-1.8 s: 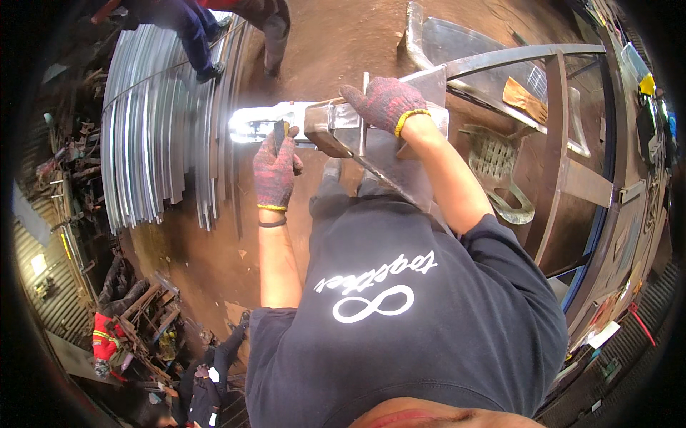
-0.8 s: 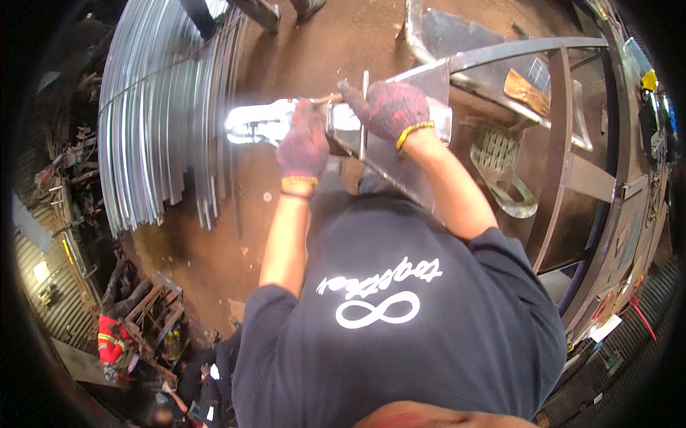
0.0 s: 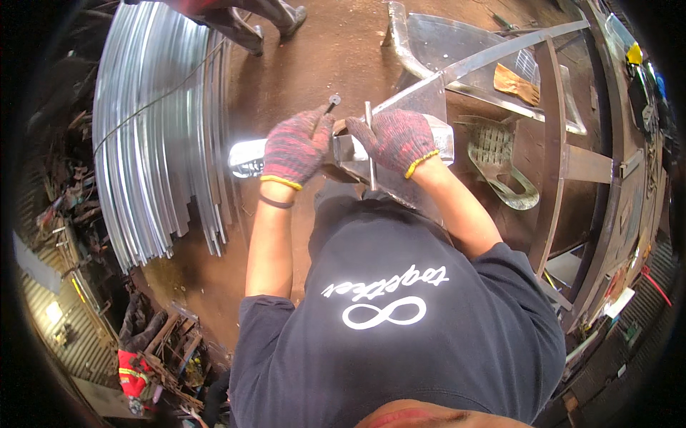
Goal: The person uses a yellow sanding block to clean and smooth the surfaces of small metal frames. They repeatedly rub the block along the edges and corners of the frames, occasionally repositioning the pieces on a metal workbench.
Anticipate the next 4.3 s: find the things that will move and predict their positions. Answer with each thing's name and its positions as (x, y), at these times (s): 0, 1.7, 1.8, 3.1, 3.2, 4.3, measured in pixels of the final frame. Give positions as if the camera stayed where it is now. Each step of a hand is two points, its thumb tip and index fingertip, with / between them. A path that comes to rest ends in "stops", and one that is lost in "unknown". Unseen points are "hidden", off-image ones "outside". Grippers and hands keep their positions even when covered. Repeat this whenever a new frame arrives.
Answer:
left hand: (325, 120)/(319, 109) (363, 104)/(359, 100) (362, 105)/(358, 100) (342, 109)/(342, 101) (340, 109)/(341, 102) (351, 104)/(352, 100)
right hand: (353, 128)/(374, 137) (378, 101)/(384, 88) (379, 99)/(379, 87) (372, 97)/(370, 83) (370, 99)/(368, 85) (363, 101)/(389, 103)

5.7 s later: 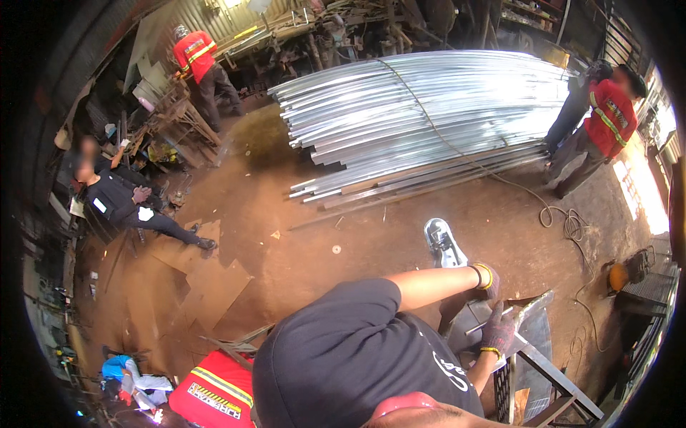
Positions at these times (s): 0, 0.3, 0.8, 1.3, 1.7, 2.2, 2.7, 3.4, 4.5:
left hand: (477, 296)/(478, 293) (480, 294)/(481, 292) (470, 290)/(469, 286) (463, 285)/(461, 284) (461, 296)/(457, 293) (471, 296)/(464, 294) (470, 292)/(459, 285) (474, 300)/(471, 294) (463, 294)/(464, 292)
right hand: (494, 305)/(497, 315) (495, 305)/(497, 318) (495, 303)/(496, 315) (521, 263)/(519, 270) (511, 265)/(507, 275) (514, 273)/(511, 280) stops

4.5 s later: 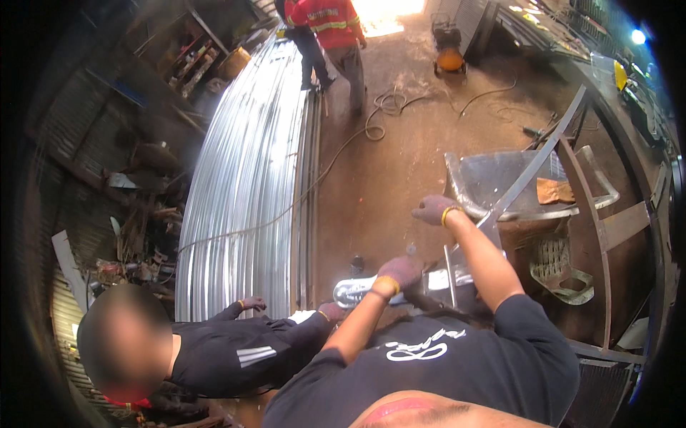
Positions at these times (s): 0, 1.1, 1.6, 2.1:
right hand: (415, 210)/(423, 211) (412, 212)/(422, 212) (411, 211)/(417, 210) (402, 212)/(409, 208)

